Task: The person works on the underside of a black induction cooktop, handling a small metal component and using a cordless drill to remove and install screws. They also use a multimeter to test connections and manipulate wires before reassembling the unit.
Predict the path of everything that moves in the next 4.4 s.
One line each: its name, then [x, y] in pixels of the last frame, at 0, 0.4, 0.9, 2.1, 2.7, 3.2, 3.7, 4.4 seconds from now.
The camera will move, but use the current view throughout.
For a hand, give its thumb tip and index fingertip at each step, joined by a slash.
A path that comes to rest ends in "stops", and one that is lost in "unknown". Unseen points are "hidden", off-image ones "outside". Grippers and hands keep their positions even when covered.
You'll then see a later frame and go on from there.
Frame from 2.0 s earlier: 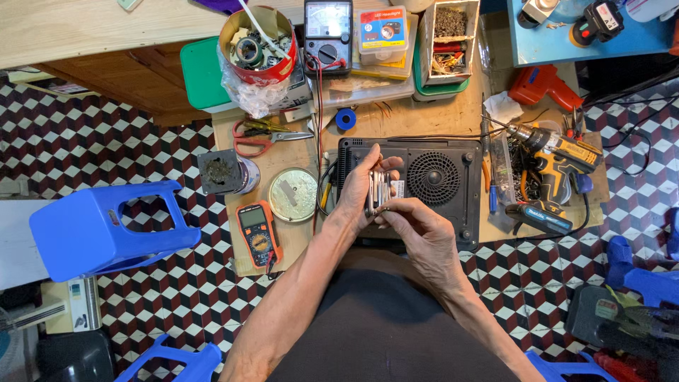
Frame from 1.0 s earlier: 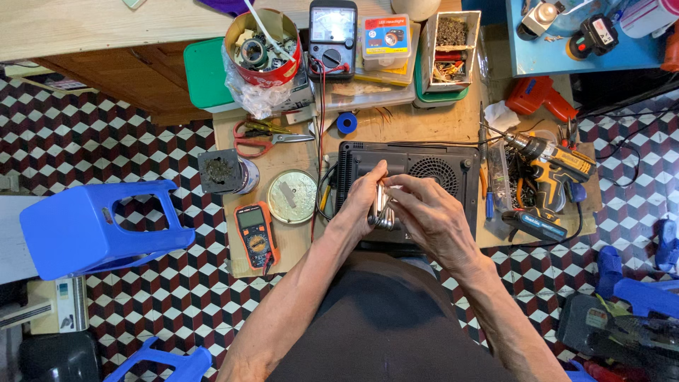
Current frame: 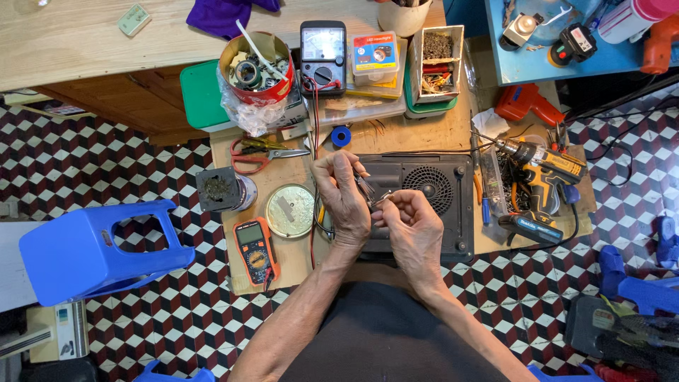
folding hex key multi-tool: [366, 192] [366, 185] [369, 187] [436, 200] [432, 214] [439, 209] stops
left hand: [339, 158]/[345, 160] [328, 148]/[341, 154] [336, 151]/[357, 161] [379, 163]/[387, 171] [389, 164]/[399, 167] [407, 178]/[406, 180] [439, 221]/[431, 202] [431, 211]/[431, 198]
right hand: [386, 202]/[386, 199] [392, 196]/[395, 193] [391, 207]/[394, 200] [415, 202]/[425, 176] [428, 193]/[418, 195] [455, 184]/[417, 192] [456, 184]/[428, 191] [456, 182]/[418, 186]

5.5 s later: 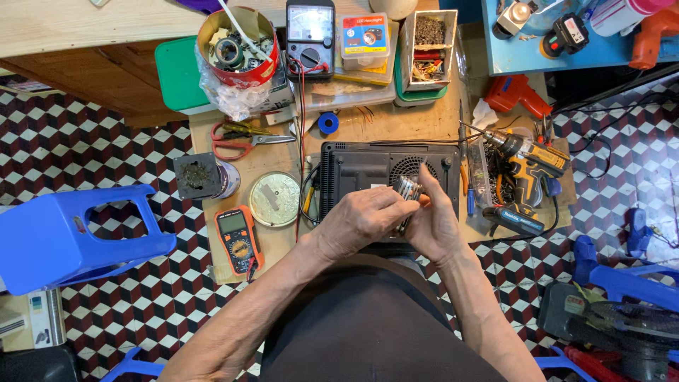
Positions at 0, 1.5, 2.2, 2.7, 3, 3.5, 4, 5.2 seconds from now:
folding hex key multi-tool: [406, 198] [404, 208] [409, 209] [405, 204] [394, 213] [392, 218] [387, 217] [375, 224]
left hand: [402, 219]/[413, 206] [405, 215]/[411, 202] [392, 229]/[424, 210] [366, 162]/[369, 157] [361, 170]/[364, 166] [363, 177]/[365, 174] [357, 173]/[359, 170] [343, 183]/[350, 186]
right hand: [428, 169]/[399, 184] [416, 204]/[394, 181] [423, 208]/[402, 188] [388, 207]/[396, 174] [381, 219]/[387, 187] [379, 226]/[383, 194] [376, 225]/[379, 193] [372, 195]/[367, 211]

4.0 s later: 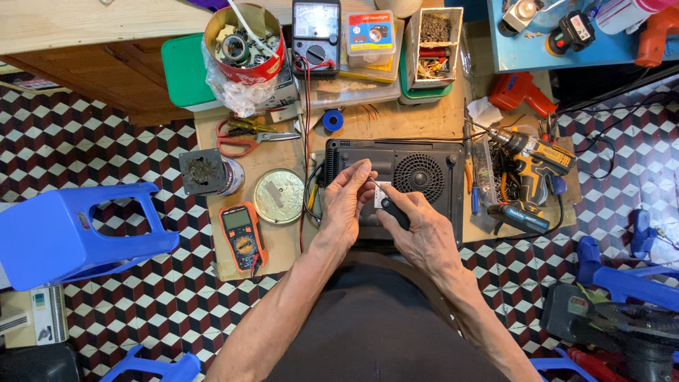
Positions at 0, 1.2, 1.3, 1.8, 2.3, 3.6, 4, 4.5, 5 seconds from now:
folding hex key multi-tool: [394, 211] [381, 219] [379, 215] [382, 189] [371, 173] [335, 132] [361, 142] [382, 161] [380, 168]
left hand: [364, 167]/[366, 165] [350, 178]/[356, 181] [347, 179]/[355, 181] [341, 169]/[347, 163] [336, 155]/[342, 151] [335, 188]/[308, 180] [322, 157]/[312, 151] [326, 139]/[330, 131] [331, 136]/[329, 136]
right hand: [383, 219]/[386, 186] [379, 189]/[373, 205] [376, 191]/[370, 202] [380, 187]/[373, 186] [376, 161]/[368, 169] [329, 137]/[343, 124] [357, 142]/[369, 134] [375, 167]/[385, 153] [377, 176]/[389, 161]

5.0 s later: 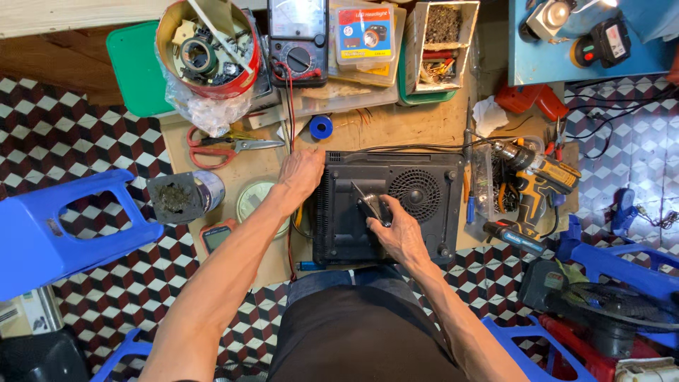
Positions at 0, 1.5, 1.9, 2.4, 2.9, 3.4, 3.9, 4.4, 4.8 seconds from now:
folding hex key multi-tool: [375, 209] [646, 159] [654, 156] [476, 252] [376, 325] [342, 312] [330, 301] [326, 292] [320, 287]
left hand: [319, 164]/[316, 162] [657, 6]/[642, 23] [608, 98]/[597, 99] [418, 239]/[421, 235] [328, 299]/[335, 297] [320, 282]/[325, 283] [312, 272]/[319, 271] stops
right hand: [371, 222]/[384, 199] [665, 162]/[632, 151] [676, 168]/[645, 153] [491, 260]/[472, 240] [374, 340]/[370, 312] [332, 331]/[336, 307] [321, 317]/[324, 292] [314, 304]/[321, 288] [307, 298]/[320, 286]

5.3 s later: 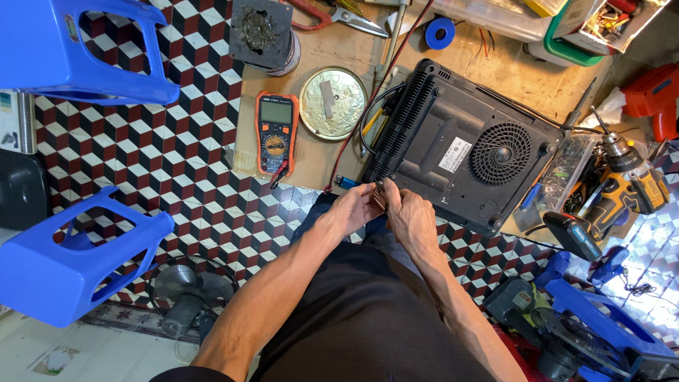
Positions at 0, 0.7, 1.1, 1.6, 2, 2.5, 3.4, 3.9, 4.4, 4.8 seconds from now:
folding hex key multi-tool: [382, 196] [382, 190] [370, 203] [376, 213] [381, 216] [372, 216] [375, 207] [368, 214] [367, 213] [363, 207]
left hand: [373, 182]/[383, 184] [361, 188]/[356, 180] [379, 215]/[361, 188] [382, 216]/[372, 196] [384, 228]/[364, 198] [368, 209]/[364, 197] [369, 204]/[365, 206] [380, 219]/[349, 205] [370, 212]/[359, 208] [365, 210]/[355, 202]
right hand: [389, 188]/[394, 196] [372, 192]/[400, 203] [369, 192]/[386, 229] [377, 230]/[371, 209] [375, 226]/[382, 206] [376, 239]/[378, 211] [383, 228]/[369, 195] [374, 226]/[378, 205] [364, 215]/[383, 205] [370, 215]/[374, 194]

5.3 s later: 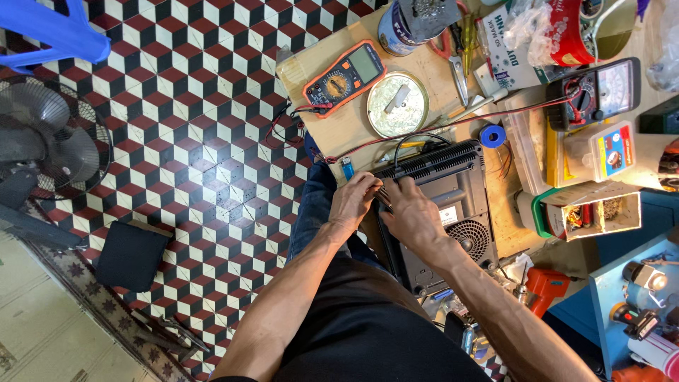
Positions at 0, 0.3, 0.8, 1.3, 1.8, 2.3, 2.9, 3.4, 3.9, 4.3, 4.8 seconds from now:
folding hex key multi-tool: [383, 195] [382, 189] [384, 181] [384, 182] [385, 184] [385, 185] [385, 182] [390, 184] [392, 186] [395, 188] [389, 199]
left hand: [377, 189]/[379, 182] [375, 188]/[374, 182] [382, 187]/[378, 182] [379, 189]/[382, 183] [379, 191]/[380, 182] [378, 187]/[380, 180] [384, 194]/[373, 169] [387, 183]/[378, 172] [384, 186]/[374, 177] [384, 184]/[374, 169] [383, 185]/[371, 180]
right hand: [385, 210]/[391, 183] [378, 196]/[397, 194] [389, 196]/[385, 178] [376, 186]/[403, 187] [380, 187]/[399, 193] [392, 213]/[384, 183] [388, 177]/[403, 181] [408, 206]/[394, 175] [385, 189]/[396, 187] [397, 191]/[408, 187] [401, 197]/[388, 202]

